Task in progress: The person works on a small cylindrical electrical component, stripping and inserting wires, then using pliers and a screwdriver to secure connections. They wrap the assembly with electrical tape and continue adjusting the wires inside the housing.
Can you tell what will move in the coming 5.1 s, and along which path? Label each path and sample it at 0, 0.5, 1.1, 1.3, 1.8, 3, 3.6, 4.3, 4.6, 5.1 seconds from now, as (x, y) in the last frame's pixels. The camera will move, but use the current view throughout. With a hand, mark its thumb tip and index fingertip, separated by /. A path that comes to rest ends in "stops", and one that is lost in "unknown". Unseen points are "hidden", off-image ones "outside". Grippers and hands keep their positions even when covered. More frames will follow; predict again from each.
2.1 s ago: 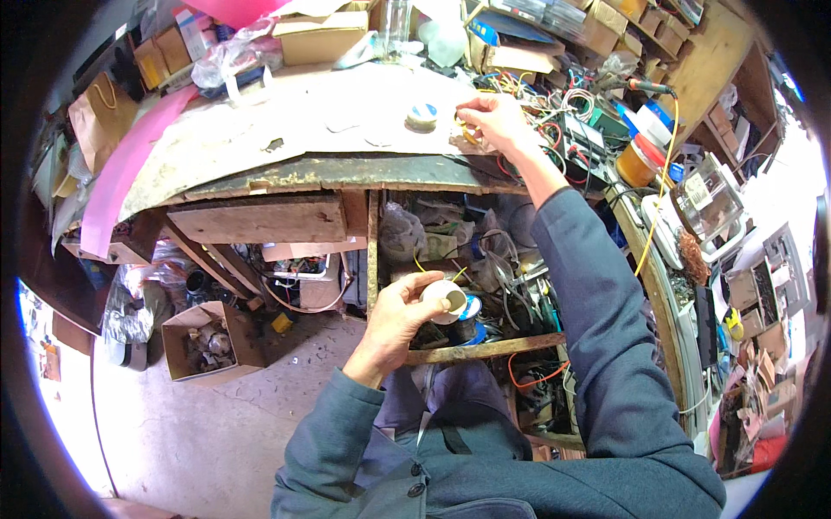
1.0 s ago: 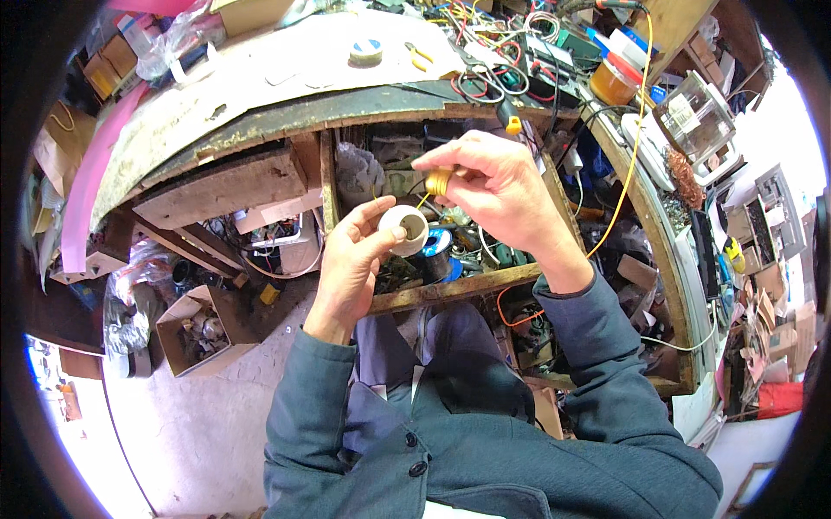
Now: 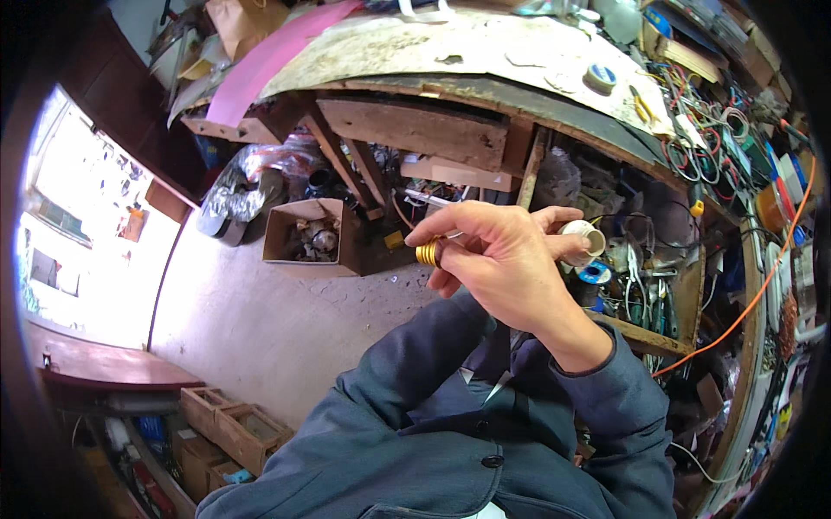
white lamp socket with yellow wires: (580, 243) (572, 227) (570, 227) (572, 231) (578, 236) (567, 237) (570, 233) (573, 242) stops
brass threaded sleeve: (428, 253) (586, 246) (591, 239) (591, 241) (575, 239) (573, 239) (576, 236) (577, 248) stops
black tweezers: (639, 141) (639, 141) (639, 141) (639, 141) (639, 141) (639, 141) (622, 122) (662, 252) (633, 258) (626, 258)
left hand: (587, 246)/(578, 215) (568, 230)/(567, 201) (557, 230)/(565, 199) (556, 230)/(567, 201) (553, 228)/(565, 204) (552, 229)/(560, 205) (555, 226)/(563, 201) (558, 232)/(568, 205) (564, 228)/(570, 204) (575, 242)/(573, 209)
right hand: (440, 249)/(409, 230) (575, 263)/(599, 232) (583, 250)/(605, 237) (585, 253)/(605, 233) (575, 254)/(601, 226) (601, 254)/(612, 238) (626, 113)/(632, 105) (630, 255)/(635, 244) (605, 258)/(612, 243) (600, 254)/(606, 243)

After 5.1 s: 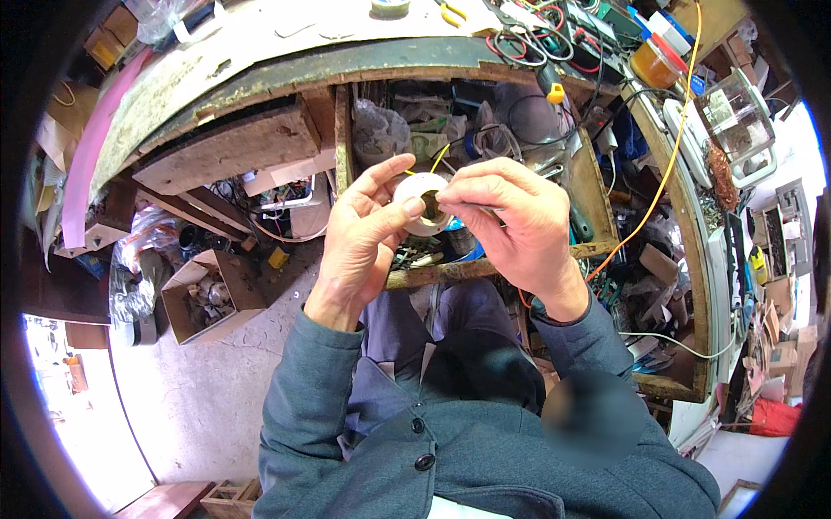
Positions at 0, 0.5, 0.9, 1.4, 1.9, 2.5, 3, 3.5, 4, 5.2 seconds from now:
black tweezers: (470, 205) (472, 203) (472, 201) (504, 176) outside outside outside outside outside (471, 167)
right hand: (448, 203)/(448, 190) (447, 202)/(449, 186) (448, 196)/(450, 186) (475, 182)/(484, 172) outside outside (437, 4)/outside (436, 6)/(435, 1) outside (444, 179)/(446, 168)

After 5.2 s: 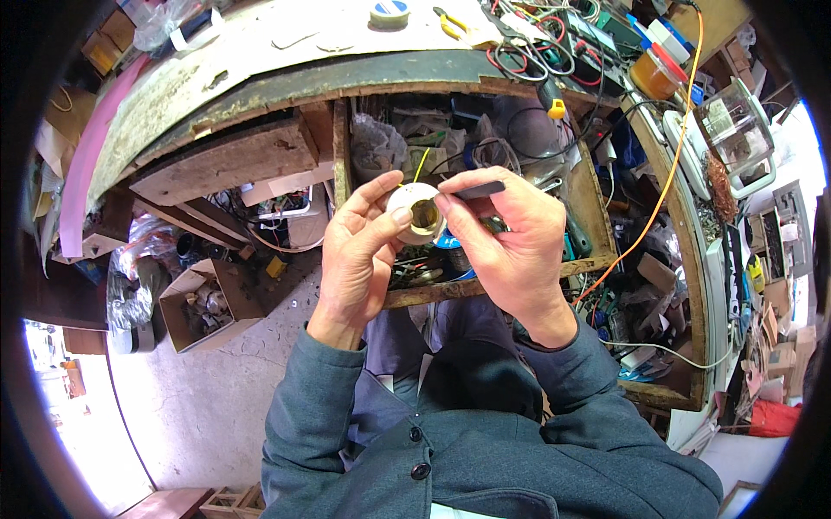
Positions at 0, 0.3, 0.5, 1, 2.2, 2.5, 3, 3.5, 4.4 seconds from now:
brass threaded sleeve: (423, 214) (424, 214) (422, 215) (421, 214) (421, 213) (421, 213) (417, 211) (417, 210) (412, 201)
black tweezers: (473, 192) (471, 190) (466, 196) (461, 204) (456, 199) (457, 195) (445, 202) (447, 202) (450, 62)
left hand: (404, 210)/(398, 175) (405, 213)/(396, 175) (404, 213)/(398, 175) (402, 213)/(397, 175) (400, 207)/(398, 177) (402, 207)/(400, 178) (397, 206)/(399, 178) (396, 206)/(399, 179) (389, 198)/(391, 175)
right hand: (444, 199)/(446, 188) (445, 199)/(446, 189) (440, 201)/(442, 189) (437, 207)/(440, 192) (438, 205)/(441, 194) (440, 204)/(444, 192) (432, 205)/(436, 196) (432, 203)/(436, 193) (459, 60)/(472, 55)

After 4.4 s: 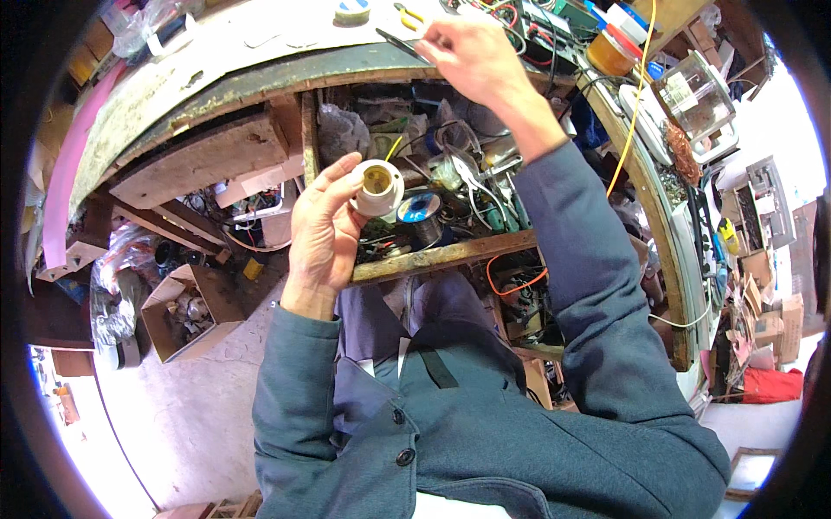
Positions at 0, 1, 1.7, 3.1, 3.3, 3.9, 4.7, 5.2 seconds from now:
brass threaded sleeve: (377, 180) (382, 182) (384, 182) (385, 192) stops
black and orange screwdriver: hidden (469, 130) (420, 132) (398, 158) (392, 149) (401, 152) (418, 209) (411, 173)
left hand: (354, 177)/(356, 158) (361, 178)/(359, 158) (360, 175)/(360, 158) (365, 182)/(365, 160) (366, 182)/(364, 158) (367, 181)/(365, 154) (377, 197)/(364, 157) (372, 187)/(369, 157)
right hand: (415, 49)/(428, 43) (471, 139)/(475, 126) (408, 150)/(415, 116) (395, 166)/(358, 97) (393, 170)/(354, 107) (404, 172)/(360, 110) (387, 207)/(363, 172) (397, 187)/(376, 131)

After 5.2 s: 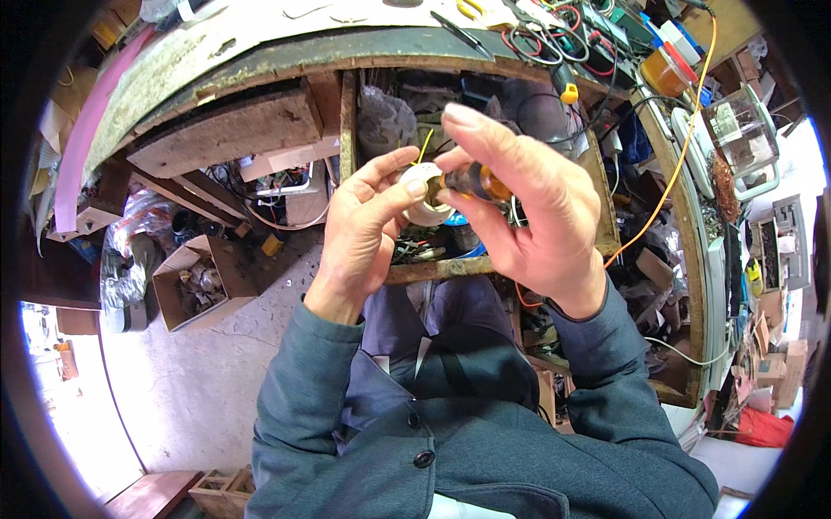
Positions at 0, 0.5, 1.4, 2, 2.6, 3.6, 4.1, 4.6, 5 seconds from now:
black and orange screwdriver: (473, 182) (474, 169) (509, 204) (495, 205) (500, 207) (506, 198) (474, 204) (464, 195) (463, 200)
right hand: (451, 193)/(442, 129) (453, 186)/(450, 111) (477, 209)/(508, 127) (472, 209)/(478, 150) (474, 210)/(484, 158) (472, 203)/(514, 138) (447, 207)/(456, 154) (440, 201)/(444, 148) (444, 205)/(439, 153)

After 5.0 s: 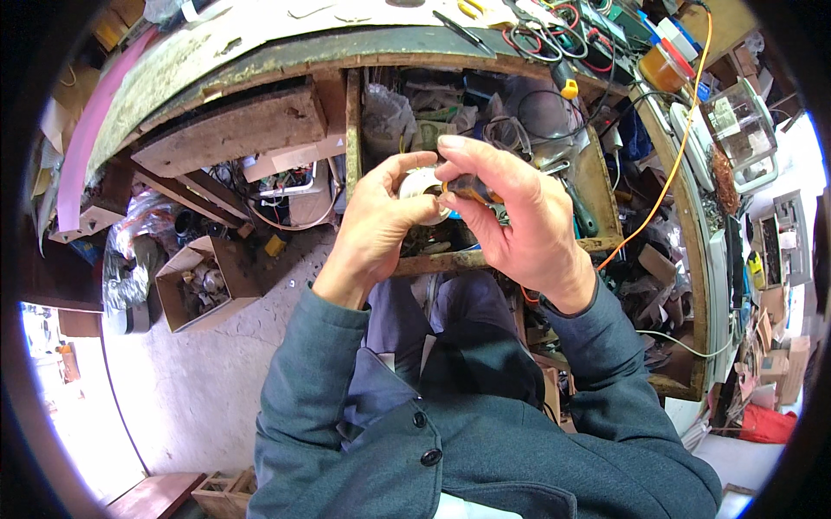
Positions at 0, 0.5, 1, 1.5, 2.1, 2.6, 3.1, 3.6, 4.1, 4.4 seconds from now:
white lamp socket with yellow wires: (422, 193) (424, 193) (425, 194) (404, 194) (399, 190) (403, 193) (413, 191) (408, 192) stops
black and orange screwdriver: (469, 189) (486, 205) (479, 223) hidden hidden hidden (444, 203) hidden hidden hidden
right hand: (450, 195)/(446, 141) (459, 208)/(478, 166) (453, 216)/(456, 189) (433, 217)/(407, 198) (435, 214)/(408, 188) (425, 210)/(417, 172) (437, 202)/(423, 157) (431, 205)/(409, 168) (431, 203)/(409, 160) (429, 203)/(408, 159)

